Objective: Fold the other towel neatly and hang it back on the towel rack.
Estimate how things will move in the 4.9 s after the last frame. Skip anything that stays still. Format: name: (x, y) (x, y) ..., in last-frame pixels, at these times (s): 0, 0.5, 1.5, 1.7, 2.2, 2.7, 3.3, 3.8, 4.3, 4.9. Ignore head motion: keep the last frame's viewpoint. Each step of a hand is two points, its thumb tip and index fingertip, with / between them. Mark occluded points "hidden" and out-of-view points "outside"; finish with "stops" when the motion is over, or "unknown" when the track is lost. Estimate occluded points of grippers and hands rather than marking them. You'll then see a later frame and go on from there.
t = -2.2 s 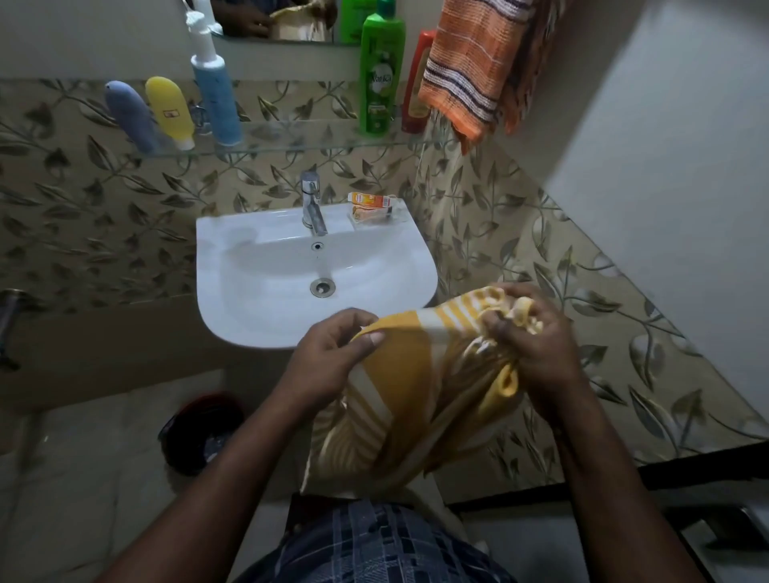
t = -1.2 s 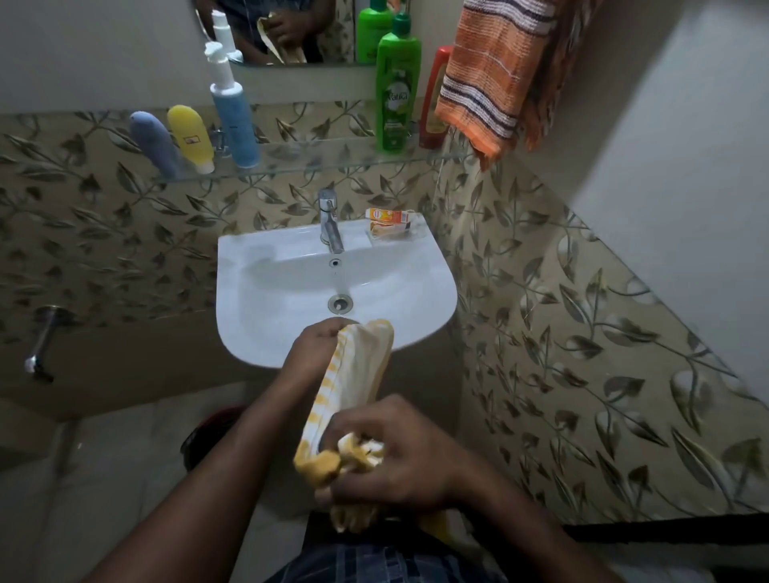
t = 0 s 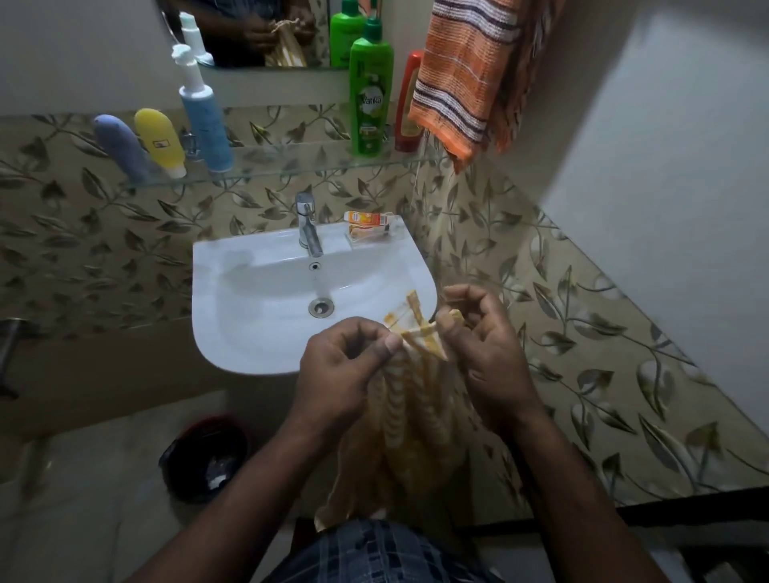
yellow and white striped towel: (402, 415) (390, 419) (384, 433) (388, 436) (405, 432) (409, 412) (389, 430) (390, 439) (394, 432) (419, 409)
left hand: (396, 338)/(395, 347) (396, 333)/(392, 304) (399, 344)/(409, 343) (398, 345)/(410, 340) (427, 362)/(417, 360) (406, 357)/(383, 374) (380, 340)/(385, 346) (389, 344)/(391, 350) (401, 366)/(391, 351) (399, 360)/(382, 375)
right hand: (440, 316)/(442, 299) (386, 378)/(391, 369) (419, 345)/(424, 348) (421, 343)/(423, 326) (431, 325)/(432, 334) (460, 313)/(460, 308) (438, 342)/(437, 311) (445, 348)/(424, 342) (415, 347)/(424, 348) (491, 295)/(497, 293)

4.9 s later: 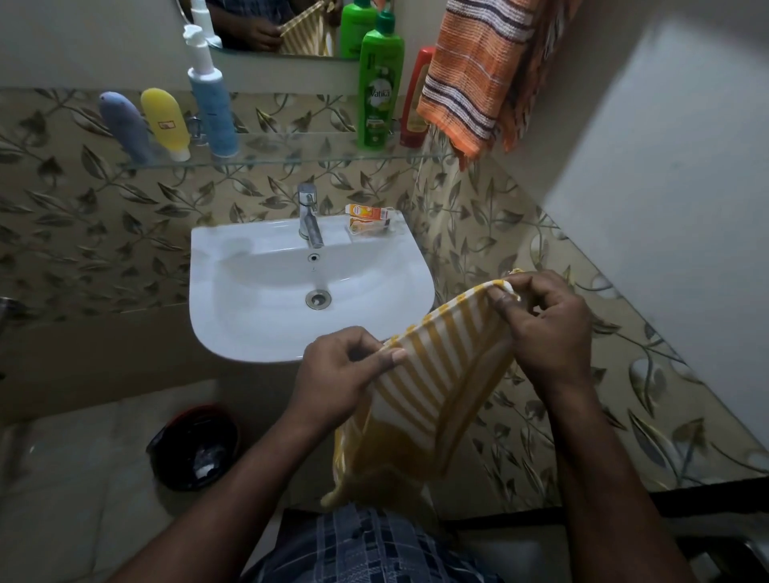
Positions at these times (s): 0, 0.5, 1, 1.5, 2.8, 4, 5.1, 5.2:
yellow and white striped towel: (421, 397) (412, 400) (405, 420) (421, 409) (411, 428) (415, 413) (378, 430) (370, 430)
left hand: (403, 349)/(385, 363) (379, 333)/(378, 338) (409, 353)/(404, 349) (410, 363)/(399, 350) (397, 367)/(400, 369) (381, 366)/(385, 354) (409, 376)/(406, 374) (402, 365)/(397, 360)
right hand: (495, 289)/(500, 287) (478, 312)/(495, 278) (419, 350)/(426, 351) (491, 304)/(496, 303) (472, 334)/(485, 336) (468, 337)/(482, 343) (416, 342)/(403, 330) (418, 350)/(406, 333)

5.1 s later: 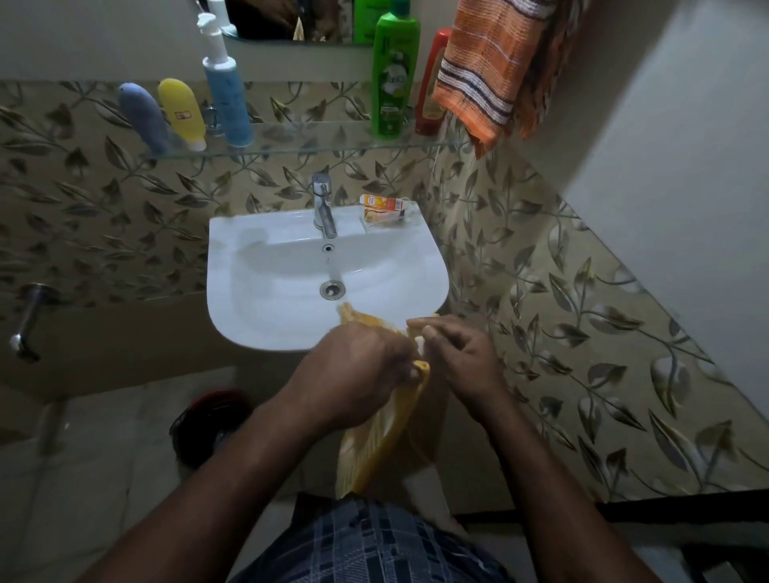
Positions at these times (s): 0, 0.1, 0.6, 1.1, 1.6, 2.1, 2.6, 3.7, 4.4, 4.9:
yellow and white striped towel: (384, 421) (376, 420) (382, 417) (391, 415) (378, 412) (397, 406) (397, 403) (424, 353) (401, 362) (410, 366)
left hand: (416, 368)/(413, 366) (409, 357)/(404, 351) (400, 347)/(396, 344) (401, 339)/(403, 340) (403, 325)/(397, 324) (411, 323)/(409, 319) (416, 316)/(409, 322) (323, 348)/(317, 350) (319, 324)/(304, 326) (346, 333)/(333, 336)
right hand: (426, 334)/(412, 322) (427, 342)/(415, 325) (411, 348)/(413, 338) (417, 341)/(418, 336) (418, 332)/(413, 324) (428, 329)/(418, 316) (419, 331)/(424, 314) (525, 265)/(520, 254) (525, 268)/(523, 257) (539, 261)/(533, 254)

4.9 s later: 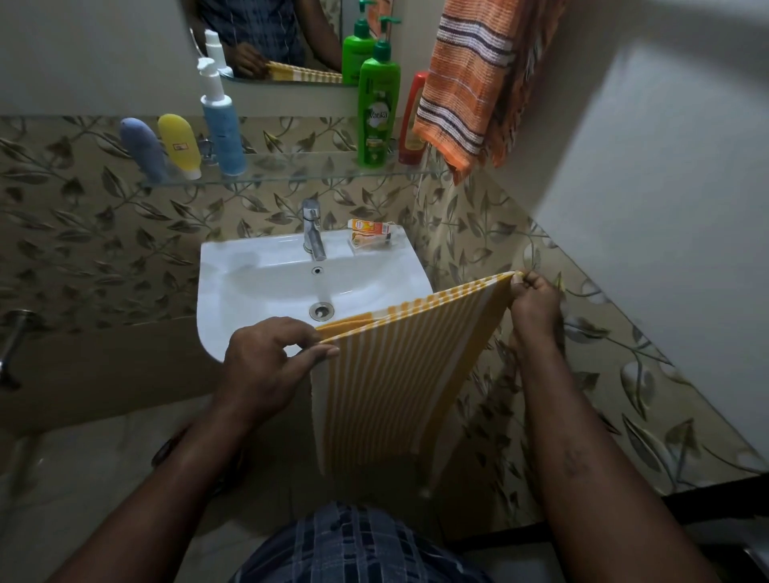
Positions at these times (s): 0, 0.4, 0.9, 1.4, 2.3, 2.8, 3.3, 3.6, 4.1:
yellow and white striped towel: (396, 379) (389, 369) (358, 360) (358, 350) (355, 386) (373, 369) (366, 345) (365, 345) (374, 385)
left hand: (334, 345)/(322, 349) (303, 341)/(301, 340) (265, 316)/(267, 327) (251, 284)/(255, 307) (319, 290)/(307, 320) (310, 279)/(304, 297) (239, 251)/(228, 271) (268, 248)/(262, 271) (349, 287)/(345, 306)
right hand: (516, 278)/(511, 271) (495, 266)/(490, 262) (477, 273)/(473, 268) (482, 259)/(479, 254) (422, 295)/(422, 291) (444, 278)/(448, 268) (494, 268)/(499, 261) (486, 267)/(490, 266) (411, 290)/(416, 287)

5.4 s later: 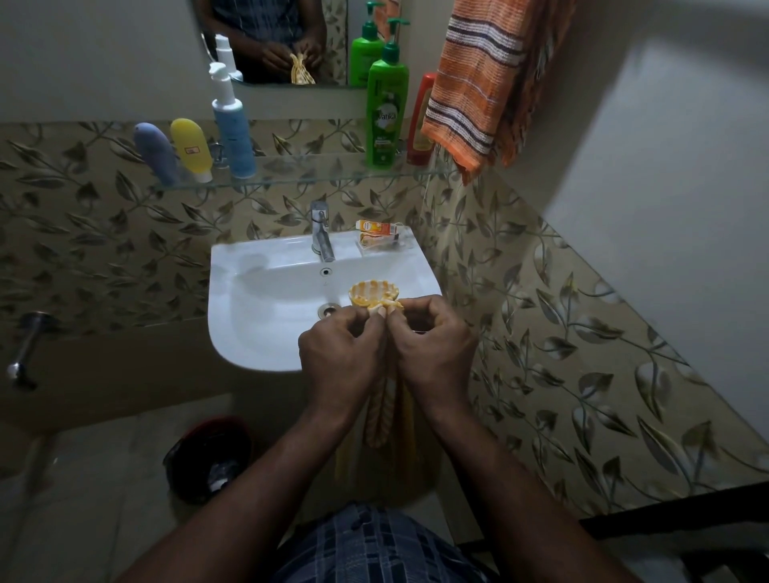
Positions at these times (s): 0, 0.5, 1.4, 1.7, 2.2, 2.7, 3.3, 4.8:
yellow and white striped towel: (381, 403) (385, 410) (390, 391) (390, 385) (390, 405) (373, 404) (362, 369) (358, 346)
left hand: (377, 304)/(379, 317) (370, 308)/(372, 341) (392, 332)/(376, 346) (381, 332)/(380, 328) (380, 375)/(387, 366) (344, 387)/(352, 378) (335, 335)/(342, 328) (313, 296)/(318, 299)
right hand: (391, 309)/(401, 306) (389, 311)/(393, 309) (417, 348)/(400, 327) (447, 320)/(444, 322) (415, 382)/(424, 350) (427, 366)/(424, 360) (435, 350)/(406, 343) (408, 327)/(426, 325)

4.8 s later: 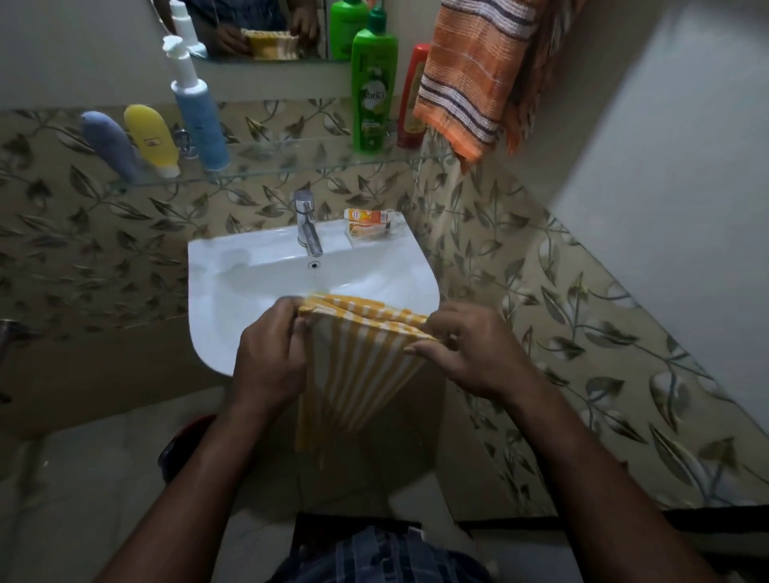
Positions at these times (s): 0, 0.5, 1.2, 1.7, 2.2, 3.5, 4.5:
yellow and white striped towel: (354, 367) (346, 388) (361, 388) (410, 349) (457, 321) (657, 4) (623, 15)
left hand: (301, 314)/(307, 315) (289, 309)/(296, 306) (294, 285)/(308, 292) (368, 276)/(372, 247) (407, 250)/(421, 215) outside outside
right hand: (408, 344)/(427, 338) (416, 364)/(421, 357) (437, 331)/(464, 305) (505, 218)/(475, 219) (647, 103)/(571, 148) outside unknown

